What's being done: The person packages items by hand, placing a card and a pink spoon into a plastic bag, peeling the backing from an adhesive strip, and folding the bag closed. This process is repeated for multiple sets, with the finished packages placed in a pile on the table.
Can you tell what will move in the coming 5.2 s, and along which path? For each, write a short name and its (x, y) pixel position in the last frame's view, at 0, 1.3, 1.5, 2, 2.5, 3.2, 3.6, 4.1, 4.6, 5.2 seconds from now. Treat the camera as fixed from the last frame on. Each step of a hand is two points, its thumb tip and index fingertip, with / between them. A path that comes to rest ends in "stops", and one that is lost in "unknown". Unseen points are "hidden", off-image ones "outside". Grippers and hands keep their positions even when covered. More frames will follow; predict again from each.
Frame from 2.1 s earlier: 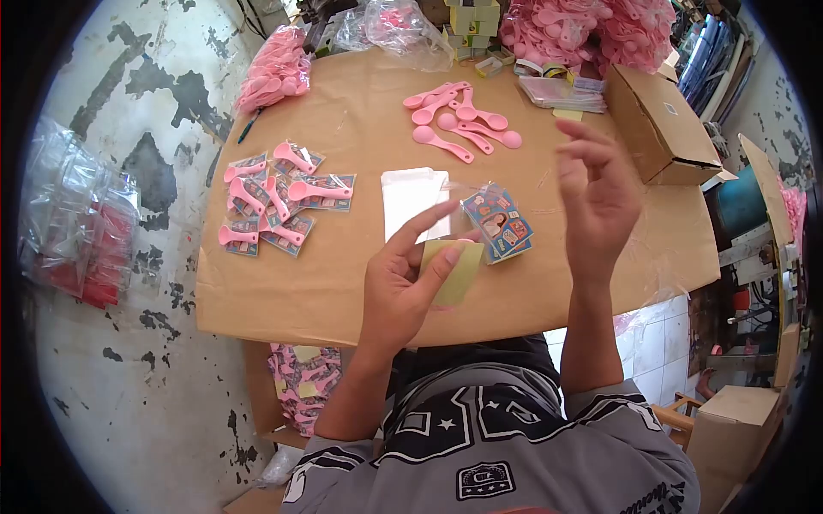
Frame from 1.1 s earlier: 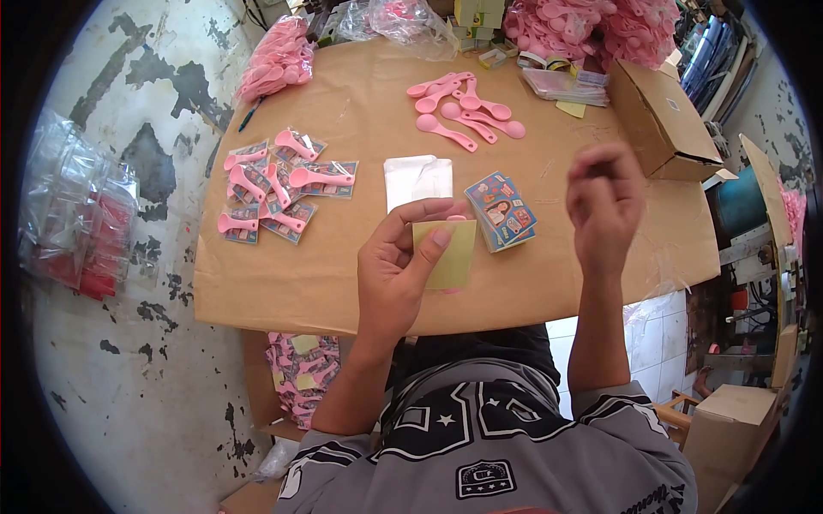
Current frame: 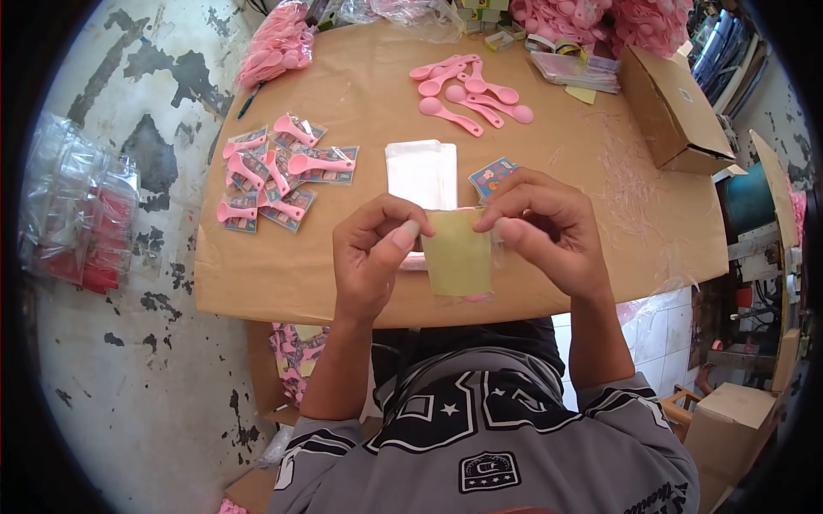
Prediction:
clear packet with card and pink spoon: (458, 253) (278, 157) stops
blue picture card with yellow back: (494, 179) (494, 179) (494, 179) (494, 179) (494, 179) (524, 175) (551, 165) (556, 171) (520, 217) (493, 223)
clear self-seal plastic bag: (419, 193) (419, 193) (419, 193) (419, 193) (419, 193) (415, 202) (401, 198) (349, 193) (350, 235) (423, 201)
left hand: (421, 233)/(415, 220) outside outside outside/(540, 500) (381, 201)/(360, 214) (411, 206)/(375, 212) (398, 204)/(371, 203) (330, 189)/(325, 177) (335, 207)/(349, 194) (422, 195)/(424, 168)
right hand: (500, 227)/(494, 230) (579, 191)/(576, 158) (543, 230)/(547, 179) (556, 251)/(554, 194) (661, 152)/(667, 141) (520, 185)/(532, 191) (556, 165)/(555, 167) (566, 171)/(556, 174) (533, 224)/(529, 211) (502, 231)/(494, 227)

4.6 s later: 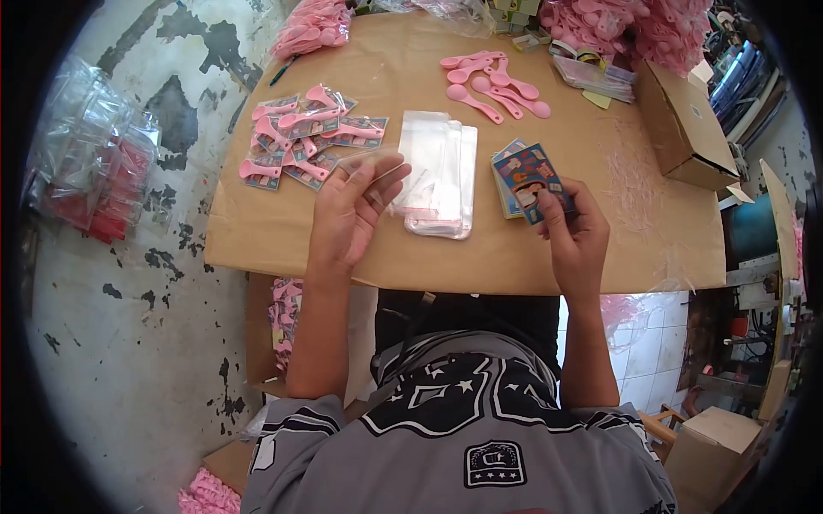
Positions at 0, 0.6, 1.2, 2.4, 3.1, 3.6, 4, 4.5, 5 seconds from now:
blue picture card with yellow back: (534, 184) (505, 188) (519, 191) (456, 180) (407, 177) (397, 152) (378, 140) (375, 108) (396, 106)
clear self-seal plastic bag: (382, 180) (444, 158) (441, 153) (452, 174) (412, 182) (400, 155) (385, 143) (380, 109) (399, 105)
pink plastic spoon: (473, 103) (473, 103) (473, 103) (473, 103) (473, 103) (473, 103) (474, 102) (479, 95) (454, 148)
left hand: (365, 163)/(378, 155) (448, 157)/(450, 138) (441, 149)/(438, 134) (449, 165)/(426, 111) (395, 149)/(403, 114) (385, 116)/(403, 107) (342, 102)/(370, 96) (319, 83)/(358, 67) (351, 73)/(390, 63)
right hand: (544, 196)/(541, 186) (516, 198)/(509, 196) (539, 202)/(534, 201) (483, 193)/(474, 185) (432, 195)/(442, 205) (442, 184)/(453, 174) (491, 109)/(493, 95) (500, 101)/(497, 89) (486, 159)/(477, 146)

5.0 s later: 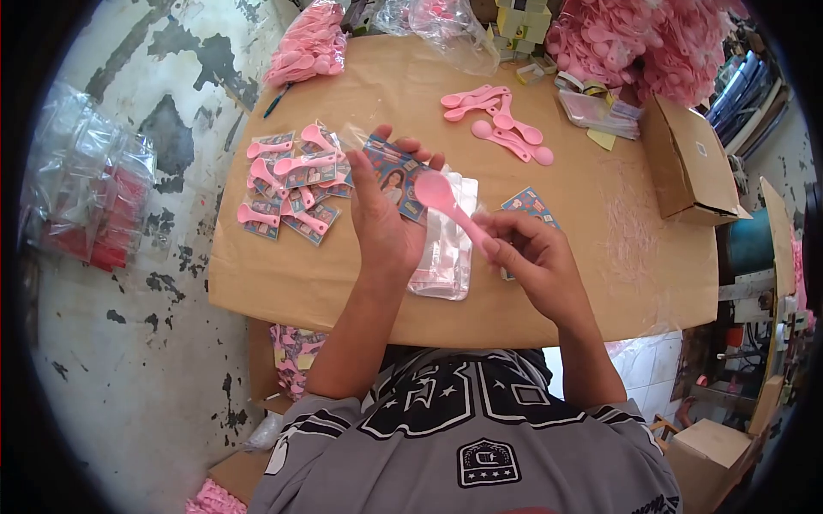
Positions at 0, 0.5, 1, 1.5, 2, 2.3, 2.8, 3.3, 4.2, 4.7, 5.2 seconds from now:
blue picture card with yellow back: (395, 179) (450, 210) (461, 229) (472, 251) (486, 273) (484, 280) (458, 254) (481, 261) (343, 189) (332, 201) (332, 201)
clear self-seal plastic bag: (399, 182) (453, 213) (462, 234) (472, 244) (488, 265) (488, 271) (458, 254) (480, 261) (343, 189) (330, 199) (330, 199)
pink plastic spoon: (454, 212) (440, 198) (454, 210) (468, 272) (472, 300) (466, 290) (457, 275) (479, 280) (345, 183) (329, 193) (329, 193)
clear self-seal plastic bag: (440, 238) (440, 238) (440, 238) (440, 238) (440, 238) (440, 238) (440, 238) (440, 238) (440, 238) (434, 229) (427, 224)
left hand: (346, 152)/(388, 129) (428, 176)/(461, 164) (455, 186)/(488, 175) (479, 226)/(480, 191) (495, 256)/(489, 198) (495, 266)/(492, 207) (462, 239)/(464, 210) (457, 240)/(461, 220) (352, 219)/(360, 191) (420, 228)/(399, 227) (393, 216)/(394, 218)
right hand: (486, 245)/(478, 225) (484, 246)/(512, 211) (494, 245)/(469, 226) (488, 247)/(506, 184) (516, 211)/(521, 196) (531, 210)/(537, 199) (506, 237)/(503, 222) (514, 231)/(504, 221) (563, 215)/(567, 200) (545, 228)/(555, 227) (536, 234)/(533, 233)

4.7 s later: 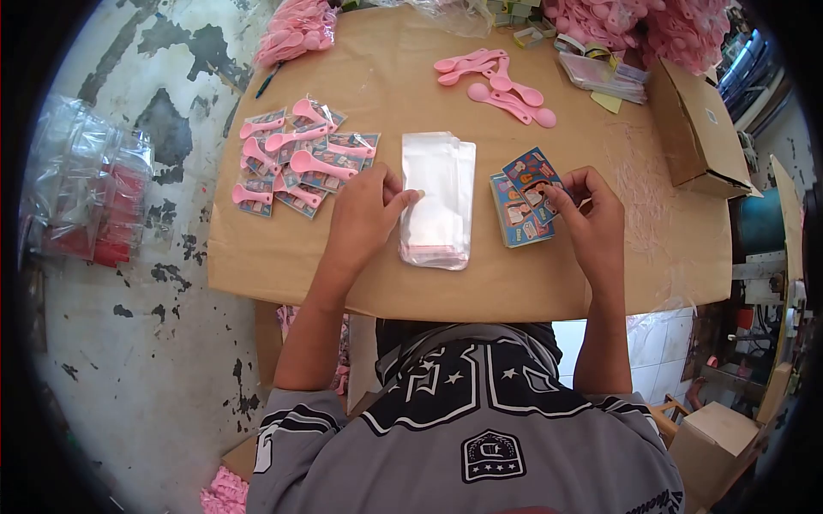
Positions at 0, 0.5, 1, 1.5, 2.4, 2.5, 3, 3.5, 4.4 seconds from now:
blue picture card with yellow back: (535, 184) (517, 177) (427, 229) (455, 204) (406, 200) (403, 204) (375, 228) (346, 225) (317, 226)
clear self-seal plastic bag: (428, 194) (419, 188) (331, 180) (380, 194) (417, 202) (414, 206) (396, 228) (348, 241) (311, 242)
pink plastic spoon: (529, 111) (529, 111) (529, 111) (529, 111) (529, 111) (529, 111) (529, 111) (526, 134) (515, 196)
left hand: (415, 194)/(393, 194) (385, 183)/(387, 186) (343, 177)/(347, 171) (394, 185)/(397, 169) (427, 204)/(426, 176) (417, 202)/(413, 167) (393, 186)/(402, 153) (316, 178)/(334, 170) (276, 205)/(297, 184)
right hand: (548, 190)/(559, 190) (537, 194)/(535, 194) (452, 236)/(457, 226) (483, 210)/(477, 209) (452, 204)/(452, 194) (449, 218)/(446, 207) (434, 234)/(453, 220) (510, 119)/(512, 115) (557, 194)/(557, 183)

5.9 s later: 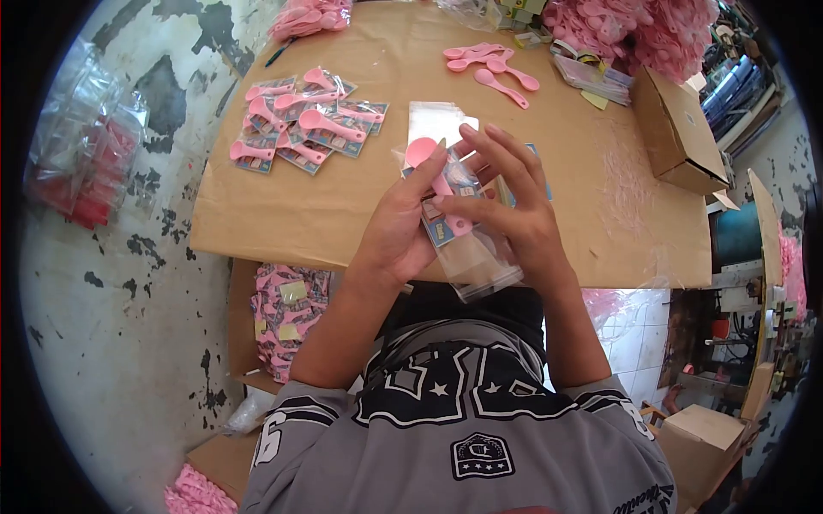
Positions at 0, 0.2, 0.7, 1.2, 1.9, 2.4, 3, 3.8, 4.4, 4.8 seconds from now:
blue picture card with yellow back: (441, 199) (474, 188) (458, 231) (469, 238) (460, 213) (474, 224) (464, 220) (346, 96) stops
clear self-seal plastic bag: (455, 222) (487, 180) (463, 218) (473, 227) (460, 213) (474, 220) (464, 220) (342, 95) stops
pink plastic spoon: (438, 184) (503, 168) hidden hidden hidden (473, 245) (409, 169) (338, 91) stops
blue picture card with yellow back: (521, 164) (521, 164) (521, 164) (521, 164) (521, 164) (521, 164) (521, 164) (534, 159) (497, 143) (476, 178)
clear self-seal plastic bag: (433, 126) (433, 126) (433, 126) (433, 126) (433, 126) (433, 126) (433, 126) (430, 150) (384, 136) (406, 156)
left hand: (432, 147)/(467, 143) (414, 149)/(435, 130) (472, 197)/(467, 154) (479, 219)/(472, 162) (470, 185)/(472, 160) (454, 183)/(459, 168) (443, 196)/(440, 157) (418, 156)/(400, 163) (376, 143)/(384, 137) (412, 142)/(411, 128)
right hand: (469, 212)/(448, 184) (489, 201)/(496, 147) (511, 176)/(523, 145) (500, 160)/(503, 142) (499, 184)/(492, 175) (519, 181)/(511, 174) (508, 188)/(507, 171) (541, 169)/(549, 180) (509, 163)/(504, 163) (491, 193)/(487, 188)

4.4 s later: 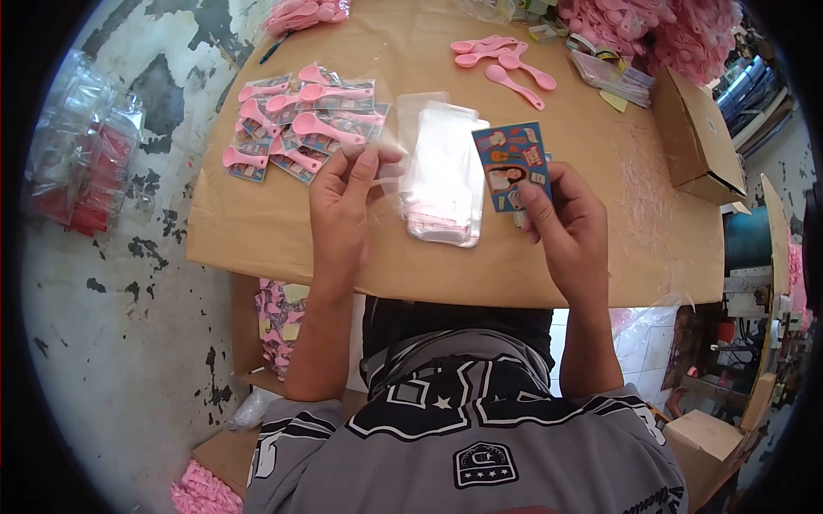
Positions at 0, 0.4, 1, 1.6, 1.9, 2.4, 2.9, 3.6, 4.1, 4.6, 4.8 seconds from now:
blue picture card with yellow back: (513, 166) (488, 204) (508, 206) (492, 214) (500, 223) (486, 201) (472, 211) (451, 215) (351, 198) (344, 194) (359, 182)
clear self-seal plastic bag: (382, 148) (406, 173) (435, 179) (426, 187) (431, 190) (454, 183) (466, 206) (458, 223) (362, 208) (350, 204) (365, 191)
left hand: (373, 156)/(382, 148) (413, 158)/(413, 139) (445, 163)/(444, 142) (452, 177)/(450, 151) (459, 177)/(460, 153) (463, 185)/(461, 159) (467, 198)/(442, 134) (469, 198)/(461, 138) (325, 166)/(342, 144) (303, 171)/(327, 137) (318, 160)/(345, 128)
right hand: (525, 186)/(519, 183) (503, 219)/(498, 210) (524, 216)/(515, 210) (507, 225)/(500, 218) (518, 228)/(509, 224) (517, 212)/(518, 205) (497, 216)/(491, 210) (477, 234)/(503, 233) (539, 106)/(542, 95) stops

